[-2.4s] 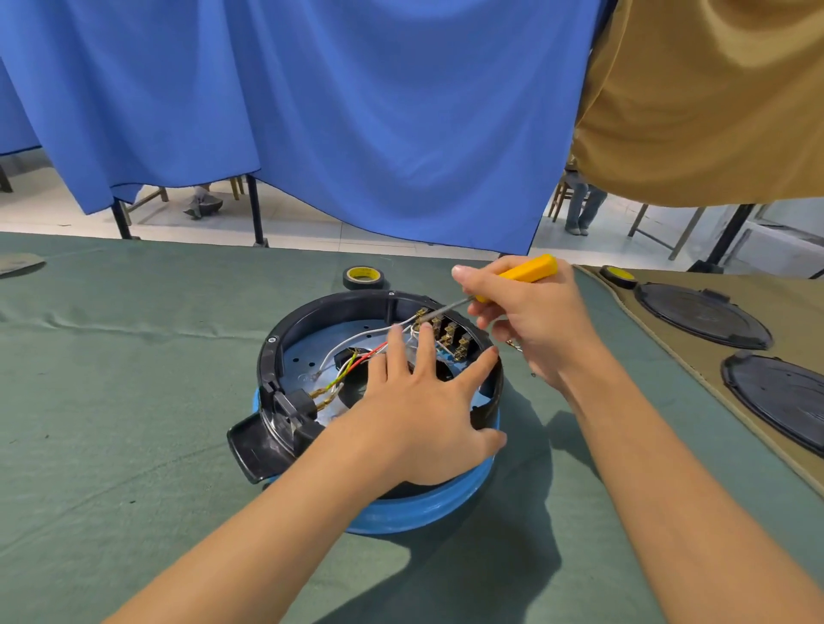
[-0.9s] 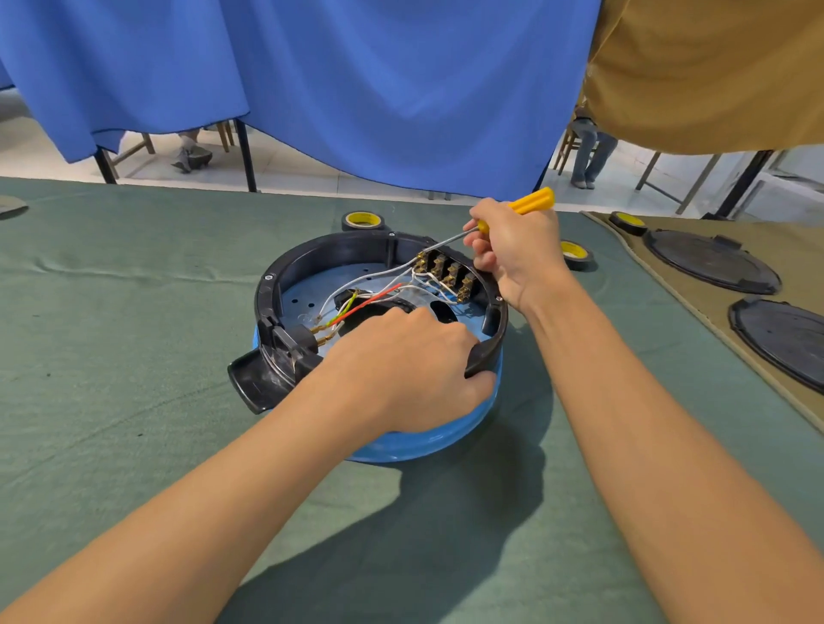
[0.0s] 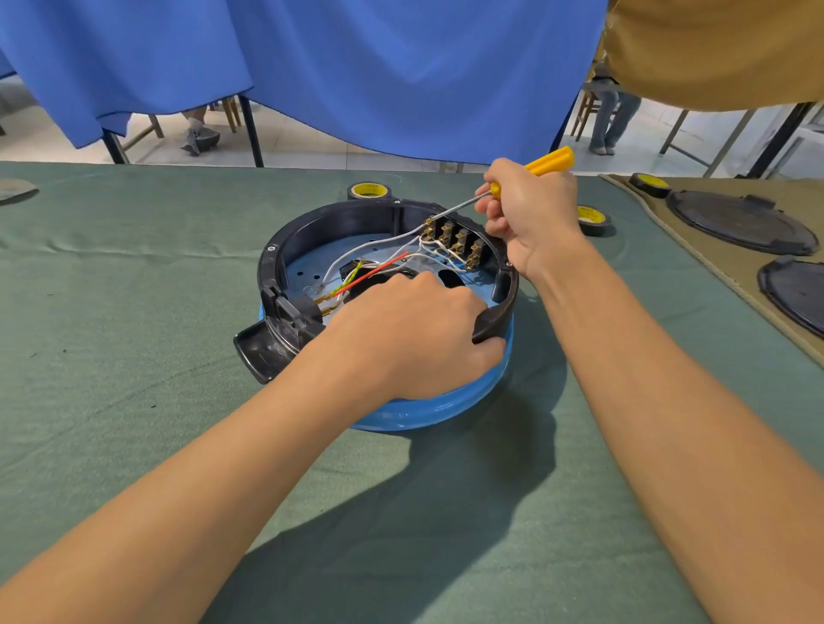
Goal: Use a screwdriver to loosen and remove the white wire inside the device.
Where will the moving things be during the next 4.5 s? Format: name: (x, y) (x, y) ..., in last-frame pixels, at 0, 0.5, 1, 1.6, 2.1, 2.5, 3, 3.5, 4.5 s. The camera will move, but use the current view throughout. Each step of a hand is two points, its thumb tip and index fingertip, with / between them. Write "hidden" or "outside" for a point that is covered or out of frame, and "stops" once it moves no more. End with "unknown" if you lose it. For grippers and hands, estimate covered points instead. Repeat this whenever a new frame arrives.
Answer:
long single white wire: (364, 246) (364, 246) (364, 246) (364, 246) (364, 246) (364, 246) (364, 246) (364, 246) (384, 245)
left hand: (506, 334)/(468, 337) (506, 333)/(470, 335) (505, 333)/(472, 332) (506, 334)/(467, 336) (504, 334)/(466, 336) (504, 334)/(461, 339) (503, 334)/(460, 340) (504, 334)/(463, 339) (384, 257)/(368, 269)

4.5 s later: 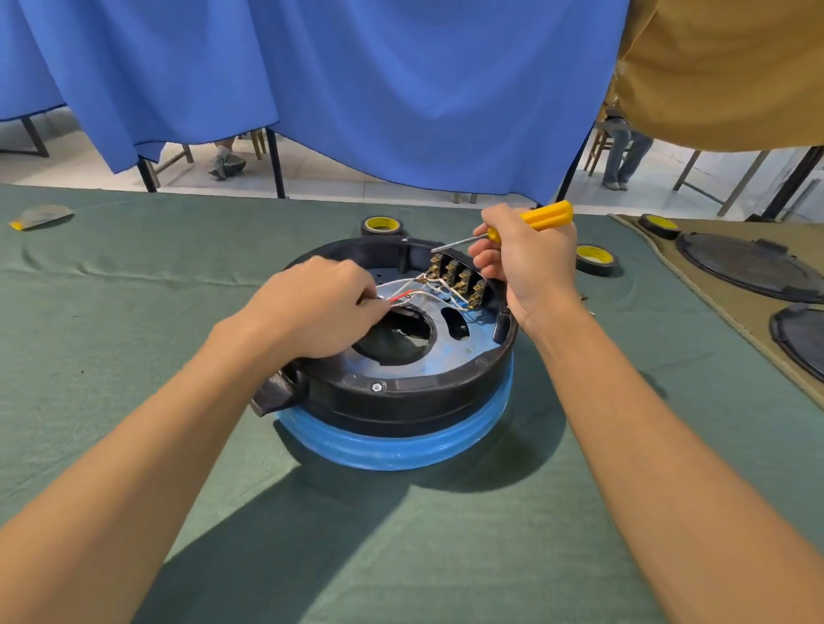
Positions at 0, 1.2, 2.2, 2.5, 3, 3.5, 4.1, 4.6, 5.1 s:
yellow-handled screwdriver: (503, 230) (544, 199) (657, 312) (657, 313) (620, 239) (539, 235) (508, 247) (495, 253) (484, 240)
round black and blue device: (391, 350) (391, 350) (383, 350) (385, 349) (384, 350) (376, 356) (367, 359) stops
long single white wire: (393, 283) (431, 152) (627, 307) (623, 309) (626, 287) stops
left hand: (392, 294)/(377, 303) (446, 173)/(455, 163) (523, 353)/(523, 288) (526, 352)/(525, 289) (521, 341)/(526, 290) (517, 326)/(511, 277) (510, 334)/(490, 277) (509, 330)/(490, 270) (508, 335)/(491, 278)
right hand: (484, 221)/(477, 233) (475, 166)/(471, 215) (632, 311)/(654, 321) (627, 310)/(656, 322) (638, 145)/(571, 210) (518, 198)/(518, 240) (494, 235)/(505, 251) (466, 243)/(481, 271) (472, 235)/(506, 258)

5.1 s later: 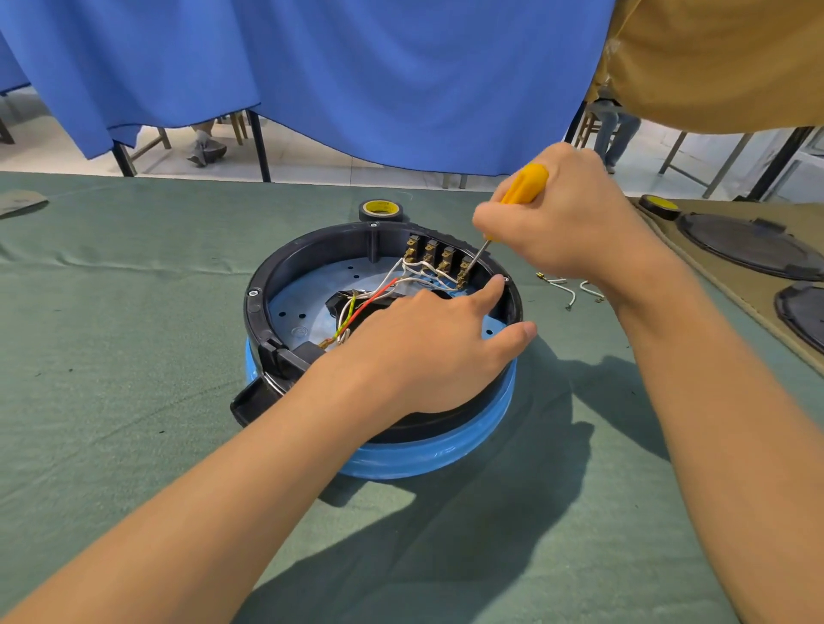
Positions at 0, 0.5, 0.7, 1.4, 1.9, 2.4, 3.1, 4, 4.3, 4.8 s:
yellow-handled screwdriver: (501, 219) (523, 212) (526, 225) (533, 236) (533, 235) (516, 237) (503, 233) (511, 216) (508, 224) (519, 234)
left hand: (530, 319)/(506, 260) (527, 320)/(505, 264) (529, 319)/(506, 265) (524, 325)/(527, 276) (526, 326)/(506, 271) (528, 326)/(521, 275) (530, 322)/(510, 262) stops
right hand: (488, 214)/(525, 238) (522, 195)/(547, 201) (524, 204)/(527, 239) (530, 211)/(519, 249) (525, 217)/(534, 238) (505, 211)/(510, 247) (490, 201)/(491, 248) (506, 200)/(503, 219) (505, 201)/(503, 236) (511, 219)/(521, 237)

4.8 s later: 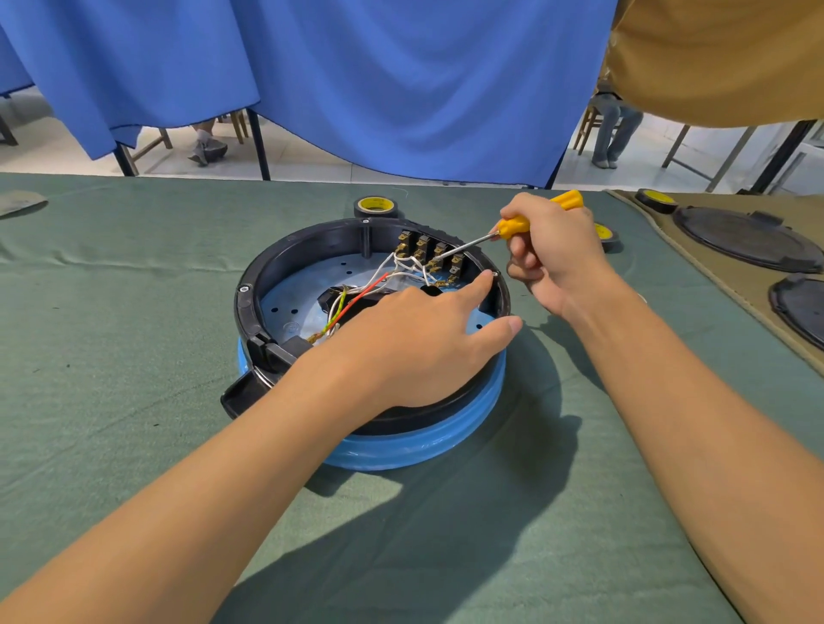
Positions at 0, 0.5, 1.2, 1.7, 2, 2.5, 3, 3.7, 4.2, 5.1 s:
yellow-handled screwdriver: (509, 228) (502, 222) (503, 245) (505, 245) (511, 236) (499, 239) (494, 239) (470, 230) (483, 215) (486, 217)
left hand: (514, 316)/(495, 259) (516, 315)/(497, 257) (496, 331)/(491, 368) (497, 337)/(496, 323) (499, 337)/(496, 331) (501, 338)/(496, 339) (497, 337)/(496, 335) (498, 340)/(487, 320) (496, 337)/(489, 323) (501, 341)/(492, 331)
right hand: (501, 213)/(510, 231) (500, 197)/(499, 235) (509, 227)/(510, 270) (508, 226)/(502, 265) (512, 223)/(529, 241) (504, 217)/(512, 262) (499, 219)/(508, 261) (469, 196)/(475, 250) (482, 201)/(486, 214) (487, 201)/(497, 214)

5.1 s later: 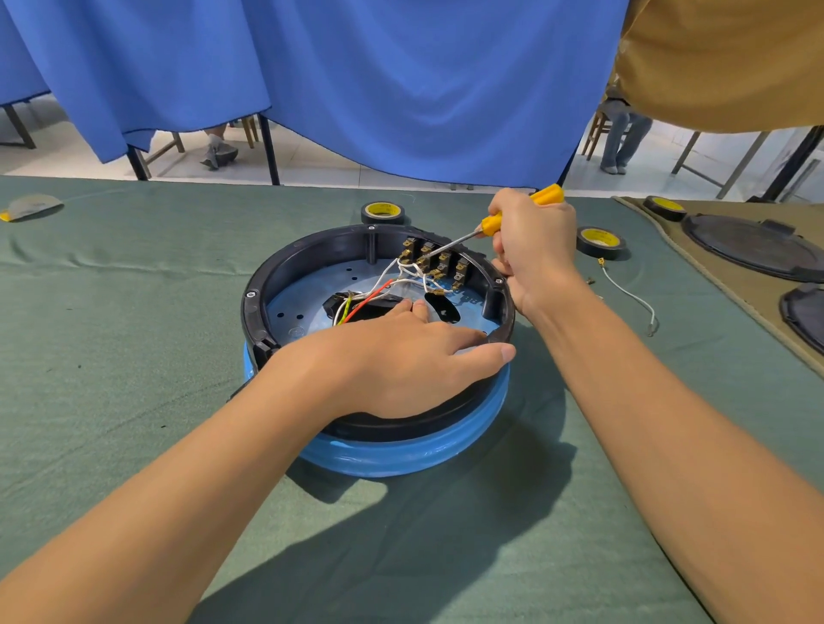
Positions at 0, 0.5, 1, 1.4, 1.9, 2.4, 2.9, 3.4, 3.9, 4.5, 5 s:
yellow-handled screwdriver: (492, 225) (480, 230) (483, 226) (483, 230) (479, 229) (486, 219) (486, 228) (472, 234) (457, 223) (458, 215) (464, 214)
right hand: (493, 209)/(503, 222) (488, 200)/(494, 243) (489, 204)/(491, 242) (491, 201)/(486, 238) (483, 204)/(483, 241) (485, 205)/(499, 217) (489, 205)/(491, 238) (476, 207)/(488, 247) (460, 191)/(469, 233) (454, 193)/(462, 228) (461, 195)/(462, 221)

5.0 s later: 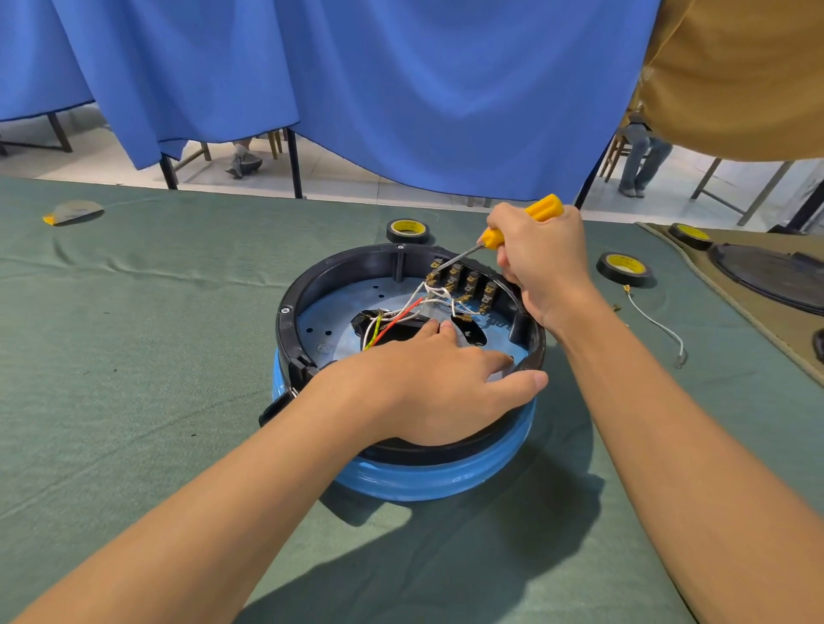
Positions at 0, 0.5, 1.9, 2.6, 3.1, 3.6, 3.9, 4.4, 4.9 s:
yellow-handled screwdriver: (494, 238) (492, 239) (532, 247) (545, 232) (545, 226) (536, 233) (537, 231) (580, 226) (603, 233)
branched white wire with brass connectors: (433, 292) (433, 292) (435, 297) (454, 248) (400, 234) (408, 247) (406, 238) (453, 179) (487, 216)
left hand: (534, 375)/(517, 361) (537, 377)/(519, 362) (401, 292)/(418, 289) (429, 278)/(432, 256) (398, 266)/(385, 251) (404, 283)/(386, 272) (409, 254)/(387, 243) (466, 233)/(436, 222) (504, 278)/(467, 260)
right hand: (492, 219)/(492, 244) (490, 220)/(493, 250) (528, 221)/(519, 254) (541, 206)/(534, 242) (539, 196)/(532, 239) (527, 203)/(522, 244) (528, 202)/(522, 241) (523, 163)/(512, 223) (519, 212)/(514, 216)

